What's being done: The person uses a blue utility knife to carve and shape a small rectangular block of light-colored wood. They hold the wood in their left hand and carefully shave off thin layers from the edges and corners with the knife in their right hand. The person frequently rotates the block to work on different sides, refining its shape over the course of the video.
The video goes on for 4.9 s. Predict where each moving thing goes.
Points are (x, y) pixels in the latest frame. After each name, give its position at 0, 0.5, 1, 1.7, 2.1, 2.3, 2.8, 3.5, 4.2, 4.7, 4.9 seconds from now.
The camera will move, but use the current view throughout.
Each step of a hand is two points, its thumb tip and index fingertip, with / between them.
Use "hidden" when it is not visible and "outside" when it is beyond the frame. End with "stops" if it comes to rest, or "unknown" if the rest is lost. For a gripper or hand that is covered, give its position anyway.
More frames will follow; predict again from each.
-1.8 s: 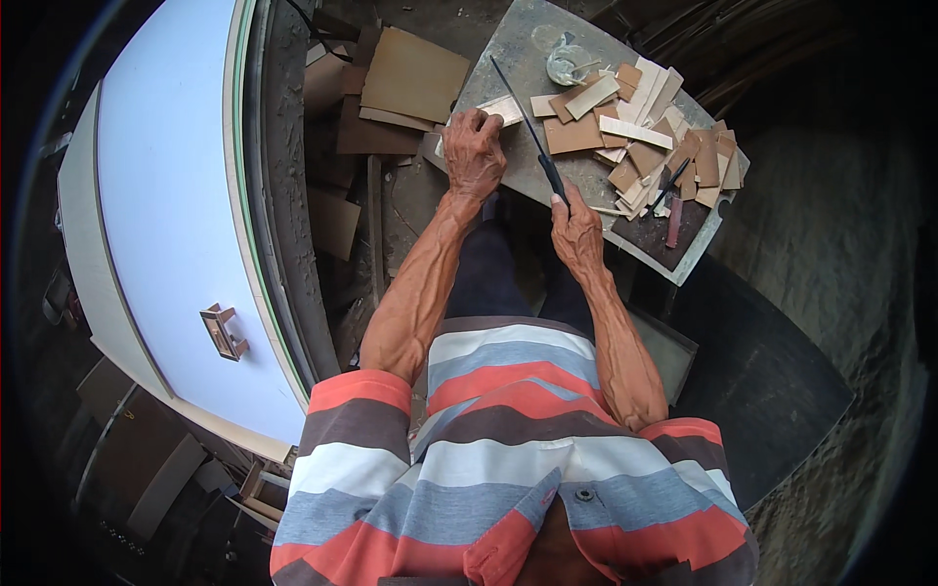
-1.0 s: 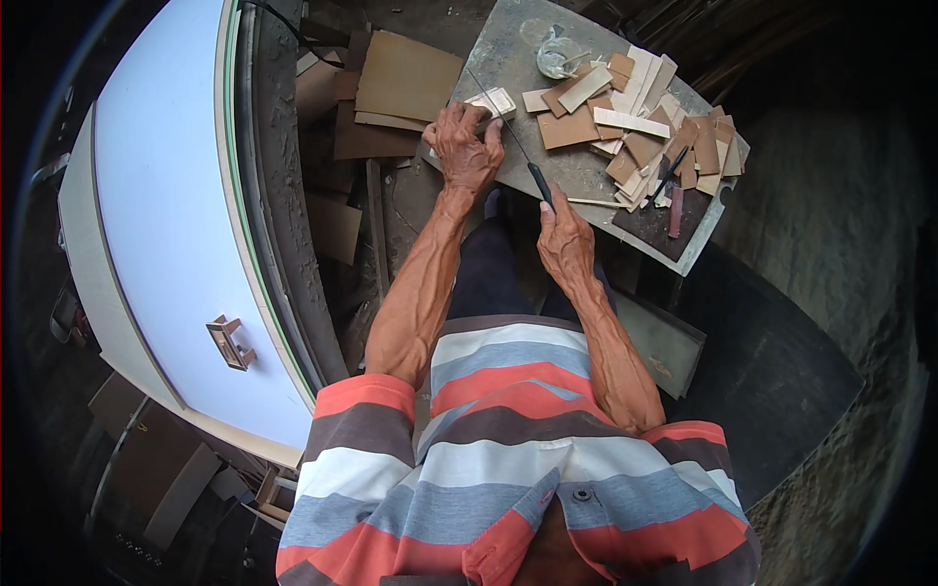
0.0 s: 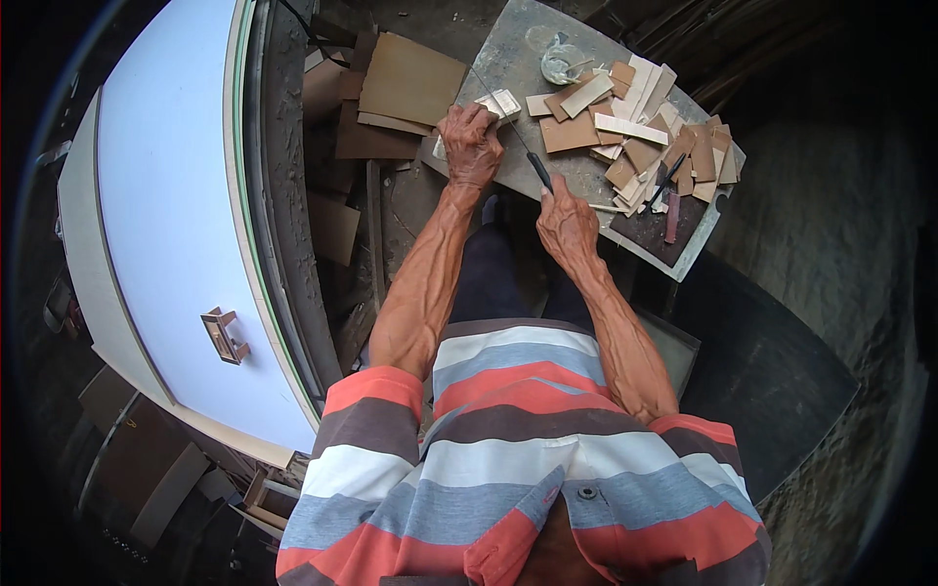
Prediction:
small light wooden box with flat back panel: (497, 107) (496, 106) (497, 104) (499, 104) (501, 104) (499, 103) (499, 105) (499, 140) (538, 195) (529, 177) (534, 181)
blue and black hand saw: (529, 152) (548, 150) (535, 149) (523, 130) (515, 116) (528, 134) (551, 153) (546, 116) stops
left hand: (493, 127)/(495, 122) (495, 126)/(495, 121) (503, 121)/(493, 114) (504, 123)/(498, 119) (505, 124)/(502, 119) (501, 125)/(500, 119) (504, 125)/(500, 116) (500, 142)/(486, 131) (527, 173)/(517, 156) (562, 189)/(548, 176) (561, 196)/(545, 178)
right hand: (541, 186)/(547, 186) (563, 197)/(565, 189) (551, 191)/(554, 184) (543, 171)/(547, 165) (538, 160)/(545, 157) (548, 170)/(553, 168) (569, 199)/(568, 194) (560, 160)/(578, 145) (568, 178)/(564, 164) (584, 200)/(576, 198) (662, 205)/(668, 202)

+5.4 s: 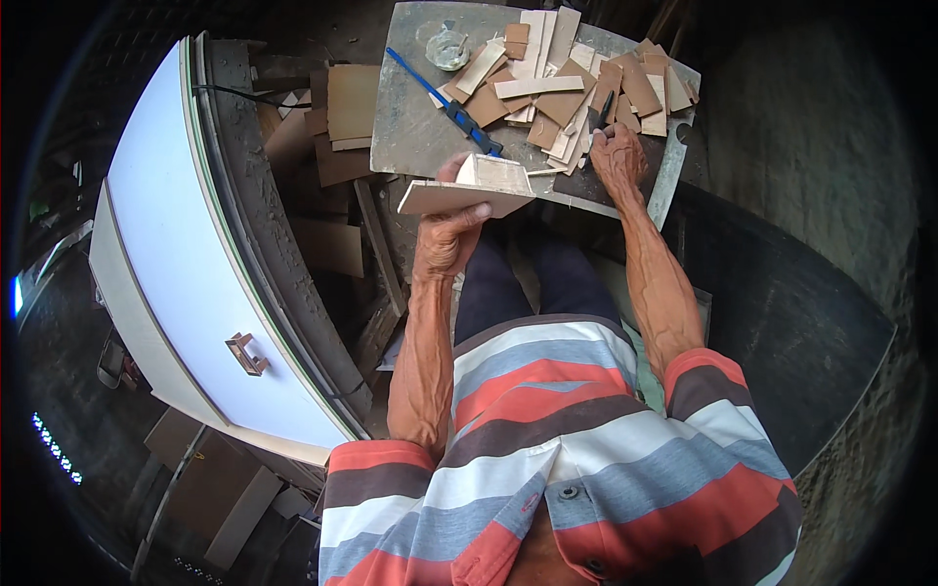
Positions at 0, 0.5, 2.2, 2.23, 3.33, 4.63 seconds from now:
small light wooden box with flat back panel: (472, 190) (463, 184) (405, 162) (405, 161) (418, 148) (421, 145)
small carving knife with dark blade: (595, 123) (591, 142) (470, 174) (470, 173) (462, 164) (498, 161)
left hand: (491, 211)/(470, 155) (482, 198)/(475, 178) (432, 174)/(399, 178) (429, 174)/(396, 179) (443, 162)/(406, 158) (434, 168)/(402, 152)
right hand: (597, 134)/(607, 135) (604, 134)/(613, 130) (474, 179)/(483, 182) (473, 180)/(483, 182) (465, 173)/(476, 174) (501, 170)/(506, 170)

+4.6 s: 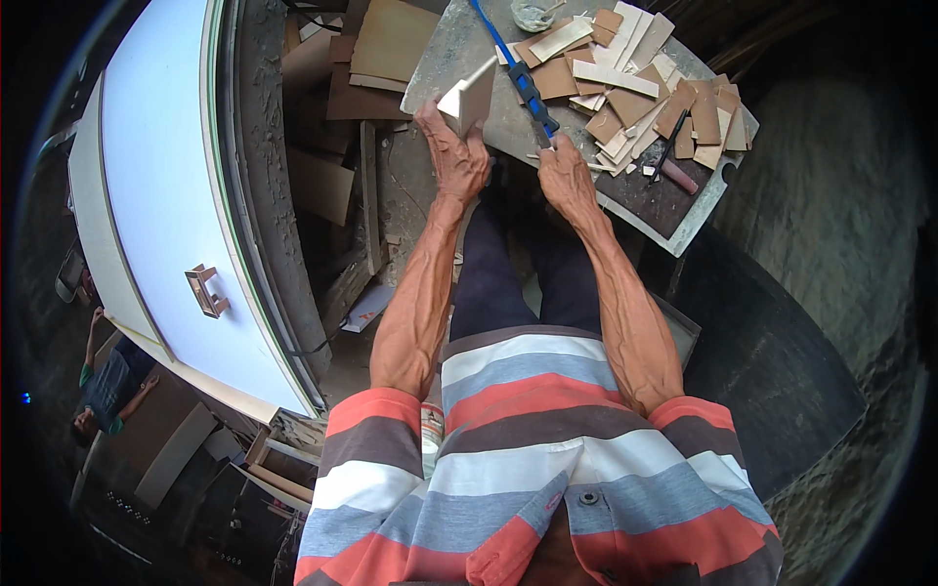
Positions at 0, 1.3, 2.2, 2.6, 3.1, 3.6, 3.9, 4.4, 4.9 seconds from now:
small light wooden box with flat back panel: (469, 98) (480, 130) (481, 129) (483, 115) stops
small carving knife with dark blade: (542, 139) (499, 122) (496, 121) (500, 97) (488, 93) (492, 100) (490, 92) (488, 98) (490, 91)
left hand: (474, 127)/(446, 100) (479, 148)/(456, 102) (481, 150)/(460, 103) (479, 133)/(464, 86) stops
right hand: (545, 149)/(546, 151) (506, 134)/(514, 138) (510, 140)/(514, 132) (513, 131)/(510, 94) (501, 126)/(493, 95) (511, 132)/(504, 102) (507, 126)/(499, 93) (502, 134)/(497, 104) (507, 129)/(499, 93)

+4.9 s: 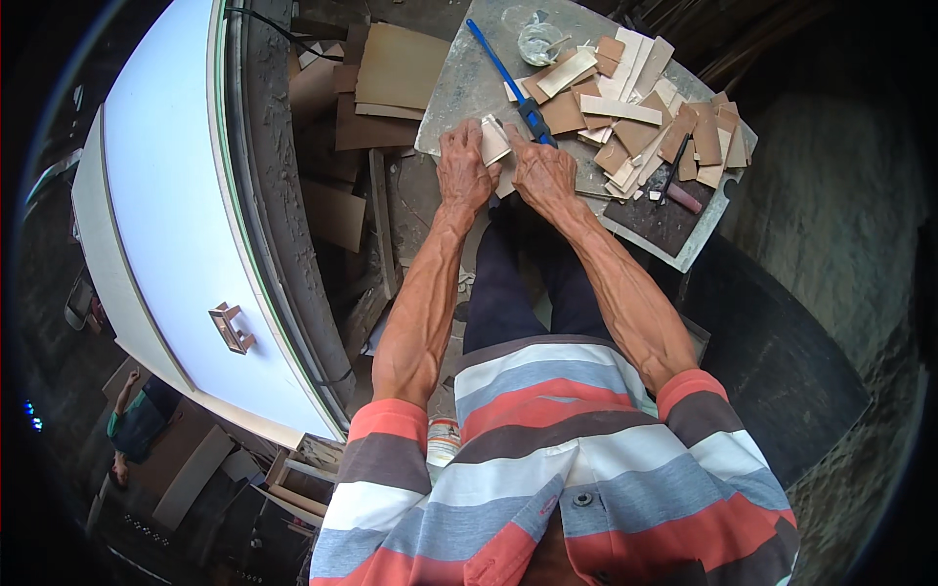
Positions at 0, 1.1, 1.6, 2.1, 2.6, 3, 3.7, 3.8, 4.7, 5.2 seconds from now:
small light wooden box with flat back panel: (495, 144) (496, 144) (492, 144) (499, 146) (494, 143) (493, 142) (495, 142) (494, 142) (497, 142) (512, 165)
small carving knife with dark blade: (503, 125) (502, 125) (499, 128) (508, 126) (500, 127) (500, 125) (501, 126) (500, 124) (507, 135) (567, 146)
right hand: (521, 162)/(511, 126) (523, 159)/(510, 128) (510, 162)/(507, 133) (525, 160)/(517, 127) (515, 164)/(507, 130) (517, 165)/(510, 136) (516, 161)/(507, 127) (515, 162)/(506, 129) (518, 159)/(511, 134) (573, 161)/(560, 162)

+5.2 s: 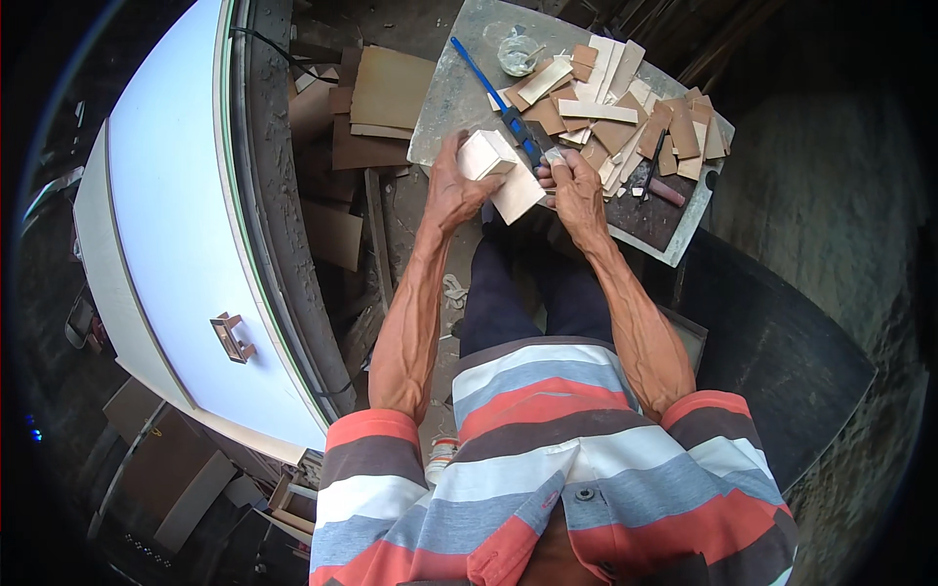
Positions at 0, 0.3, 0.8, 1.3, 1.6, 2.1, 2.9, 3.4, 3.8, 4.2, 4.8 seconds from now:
small light wooden box with flat back panel: (497, 170) (524, 167) (597, 210) (631, 303) (627, 324) (628, 339) (618, 368) (617, 385) (619, 384) stops
small carving knife with dark blade: (547, 148) (575, 135) (670, 184) (683, 254) (674, 279) (677, 301) (658, 318) (658, 346) (670, 342) stops
left hand: (496, 179)/(473, 136) (547, 172)/(505, 119) (600, 178)/(588, 131) (636, 256)/(651, 238) (621, 270)/(641, 267) (624, 286)/(647, 277) (605, 319)/(630, 315) (607, 337)/(627, 332) (616, 331)/(636, 330) (612, 325)/(636, 322) (619, 331)/(637, 329)
right hand: (554, 161)/(542, 164) (580, 159)/(573, 160) (663, 213)/(641, 201) (682, 272)/(670, 293) (678, 296)/(662, 314) (680, 318)/(664, 332) (665, 333)/(655, 351) (666, 361)/(658, 384) (683, 352)/(664, 357) (681, 342)/(663, 357) (679, 347)/(666, 364)

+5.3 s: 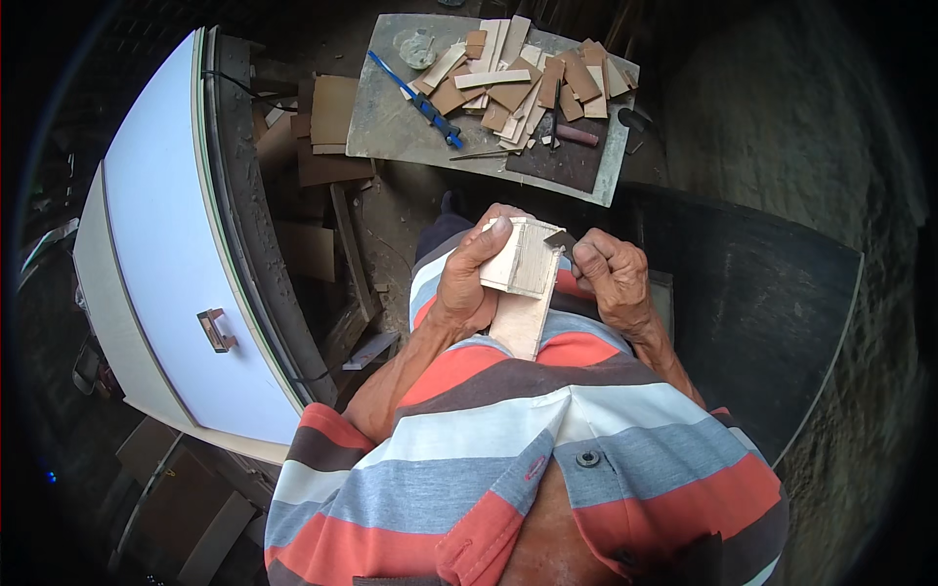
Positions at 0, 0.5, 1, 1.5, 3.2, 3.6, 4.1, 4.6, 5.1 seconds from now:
small light wooden box with flat back panel: (523, 275) (521, 271) (520, 274) (523, 269) (519, 270) (515, 267) (505, 248) (510, 252) (515, 255)
small carving knife with dark blade: (564, 243) (562, 222) (558, 235) (575, 234) (555, 244) (577, 216) (540, 221) (542, 221) (590, 231)
left hand: (494, 215)/(526, 221) (488, 212)/(525, 217) (486, 217)/(518, 221) (493, 208)/(532, 214) (494, 210)/(527, 219) (484, 208)/(520, 213) (465, 197)/(505, 200) (477, 200)/(514, 205) (478, 203)/(518, 206)
right hand: (579, 241)/(578, 270) (574, 226)/(569, 251) (569, 242)/(567, 266) (584, 237)/(584, 252) (570, 235)/(579, 252) (574, 226)/(585, 242) (553, 234)/(552, 220) (562, 229)/(557, 218) (580, 239)/(582, 239)

